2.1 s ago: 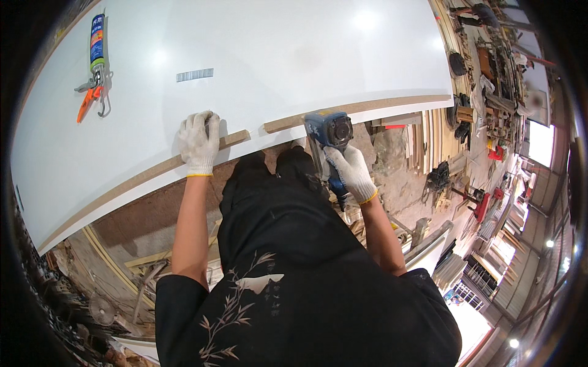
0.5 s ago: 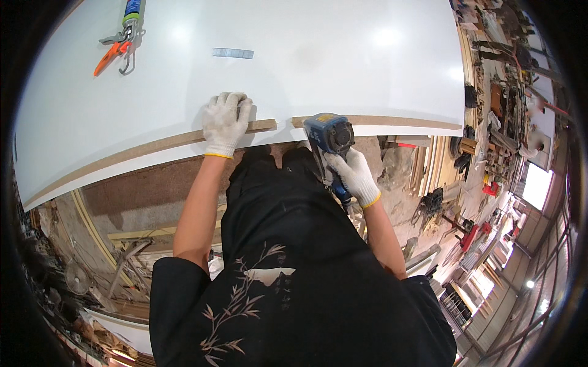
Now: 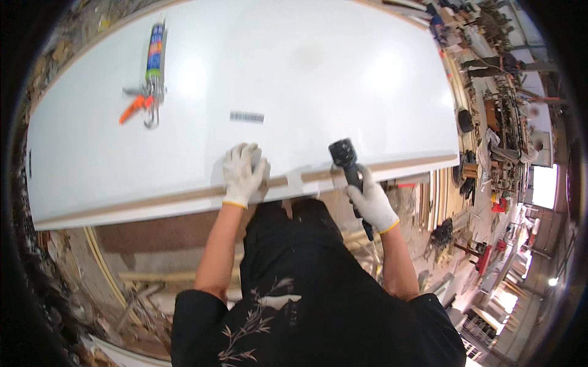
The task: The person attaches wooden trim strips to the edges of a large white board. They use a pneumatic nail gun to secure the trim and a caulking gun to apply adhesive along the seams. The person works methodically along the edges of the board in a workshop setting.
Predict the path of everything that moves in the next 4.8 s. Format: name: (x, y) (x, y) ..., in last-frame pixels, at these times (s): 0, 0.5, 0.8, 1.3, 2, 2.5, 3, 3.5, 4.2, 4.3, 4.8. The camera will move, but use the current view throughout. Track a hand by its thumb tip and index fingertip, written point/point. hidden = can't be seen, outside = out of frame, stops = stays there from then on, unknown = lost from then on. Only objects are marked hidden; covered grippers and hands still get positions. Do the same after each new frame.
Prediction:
blue pneumatic nail gun: (350, 174) (348, 113) (334, 51) (325, 9) stops
left hand: (264, 160)/(254, 145) (271, 98)/(257, 77) (270, 70)/(258, 51) (245, 21)/(231, 8) (260, 180)/(247, 170) (191, 239)/(184, 231) (151, 263)/(151, 258) (111, 286)/(112, 284) (75, 276)/(77, 275) (70, 271)/(73, 269) (83, 283)/(87, 286)
right hand: (351, 187)/(357, 168) (337, 134)/(339, 117) (321, 67)/(322, 54) (259, 93)/(274, 70) (275, 81)/(286, 60) (272, 86)/(295, 76) (143, 133)/(147, 110) (81, 147)/(85, 124) (68, 133)/(76, 116) (64, 138)/(70, 121) (51, 151)/(55, 136)

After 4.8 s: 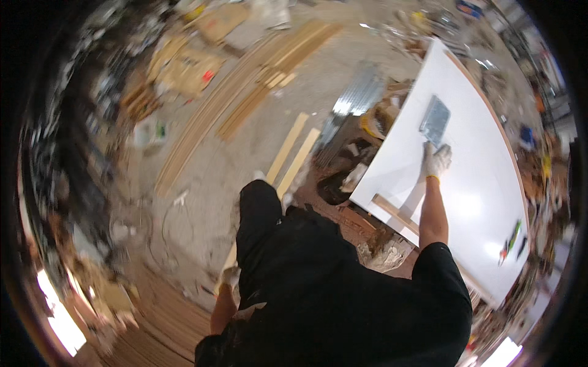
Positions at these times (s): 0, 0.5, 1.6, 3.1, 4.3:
left hand: (231, 268)/(230, 270) (227, 104)/(224, 104) (329, 5)/(322, 6) (496, 102)/(491, 102) (513, 154)/(510, 150)
right hand: (424, 148)/(443, 151) (432, 157)/(440, 173) (452, 130)/(457, 149) (469, 153)/(464, 163) (488, 230)/(489, 238)

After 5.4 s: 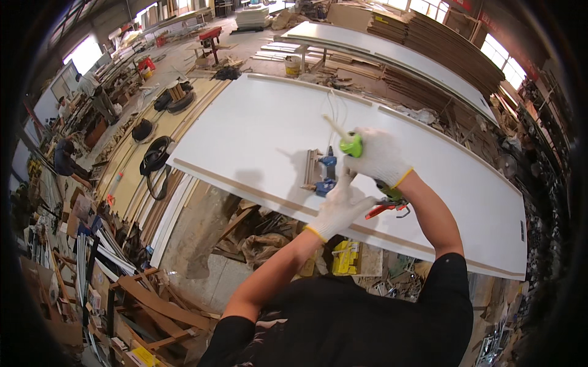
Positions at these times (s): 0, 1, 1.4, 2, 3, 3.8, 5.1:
caulking gun with green tube and orange handle: (372, 172) (205, 190) (202, 176) (186, 166) (191, 170) (297, 215) (476, 276)
left hand: (372, 198)/(348, 164) (221, 173)/(227, 175) (194, 157)/(198, 157) (188, 154)/(188, 155) (196, 160)/(200, 162) (262, 191)/(265, 193) (420, 243)/(411, 239)
right hand: (348, 158)/(356, 144) (262, 245)/(260, 234) (261, 226)/(258, 223) (220, 209)/(225, 205) (220, 213)/(220, 208) (309, 261)/(307, 262) (457, 309)/(457, 307)

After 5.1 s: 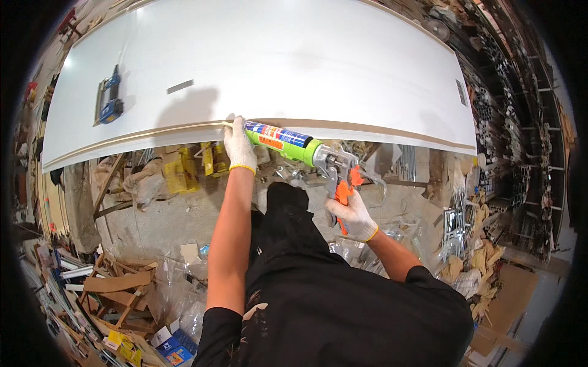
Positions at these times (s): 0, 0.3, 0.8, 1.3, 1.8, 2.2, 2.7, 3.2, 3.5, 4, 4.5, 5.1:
caulking gun with green tube and orange handle: (308, 150) (346, 161) (401, 165) (423, 152) (428, 160) (450, 170) (457, 170) (462, 171) (469, 173) (477, 177) (478, 180) (483, 176)
left hand: (238, 116)/(235, 115) (287, 122)/(285, 121) (356, 126)/(352, 127) (382, 122)/(380, 123) (398, 126)/(398, 128) (430, 139)/(427, 139) (440, 142)/(434, 140) (446, 143)/(443, 142) (453, 143)/(450, 144) (464, 145)/(461, 145) (466, 146)/(463, 146) (470, 142)/(465, 142)
right hand: (327, 204)/(327, 200) (372, 205)/(374, 204) (423, 201)/(423, 197) (442, 189)/(441, 187) (454, 191)/(453, 188) (468, 194)/(466, 192) (473, 193)/(472, 193) (475, 194)/(472, 193) (480, 194)/(478, 194) (483, 197)/(482, 195) (482, 198)/(481, 198) (496, 195)/(487, 200)

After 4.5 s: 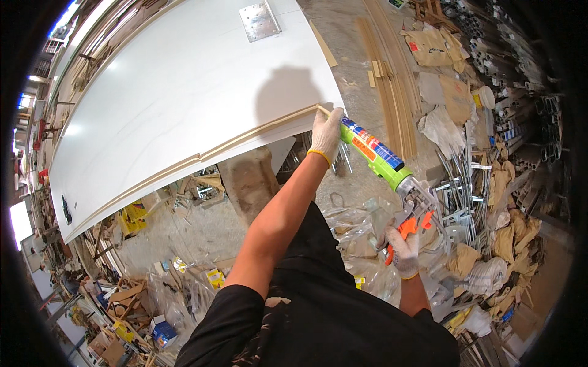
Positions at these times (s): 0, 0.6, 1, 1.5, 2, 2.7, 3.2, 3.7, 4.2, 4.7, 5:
caulking gun with green tube and orange handle: (395, 174) (400, 169) (322, 88) (262, 6) (224, 35) stops
left hand: (339, 108)/(338, 108) (332, 99)/(335, 101) (227, 132)/(221, 126) (246, 287)/(247, 286) (213, 259)/(213, 257) (177, 275)/(182, 274) (203, 285)/(208, 284) (139, 288)/(144, 287) (123, 287)/(127, 287) (105, 280)/(108, 277) (97, 270)/(99, 267)
right hand: (388, 229)/(388, 225) (436, 223)/(403, 234) (387, 129)/(368, 143) (283, 7)/(272, 6) (182, 187)/(182, 183) (150, 244)/(151, 238) (123, 265)/(125, 262) (111, 272)/(113, 268) (100, 271)/(101, 268) (94, 256)/(95, 253) (94, 257)/(95, 256)

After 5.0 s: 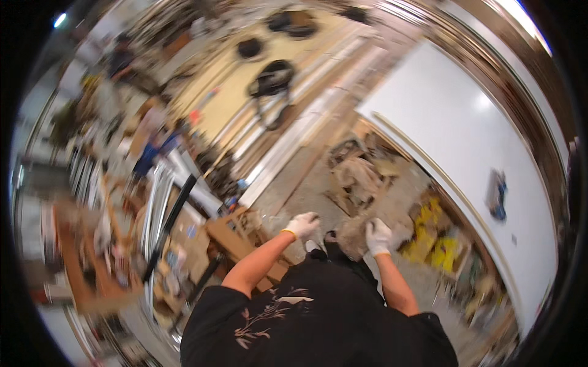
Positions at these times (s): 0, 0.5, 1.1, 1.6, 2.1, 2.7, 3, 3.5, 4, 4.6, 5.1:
long wooden trim strip: (487, 237) (487, 237) (497, 249) (506, 245) (505, 247) (505, 248) (505, 246) (501, 249) (500, 247) (492, 240) (484, 226)
left hand: (319, 222)/(316, 215) (355, 146)/(349, 136) (367, 120)/(370, 117) (359, 89)/(359, 83) (361, 87)/(363, 88) (364, 87)/(366, 85) (369, 100)/(375, 93) (370, 106)/(373, 101) (369, 105)/(371, 101) (372, 120)/(373, 117) (370, 132)/(374, 125)
right hand: (369, 223)/(371, 224) (363, 228)/(365, 229) (379, 216)/(376, 222) (473, 228)/(471, 212) (484, 225)/(475, 219) (484, 220)/(469, 220) (486, 218)/(473, 226) (474, 215)/(464, 223) (473, 208)/(463, 219) (467, 216)/(458, 230) (468, 222)/(463, 241)

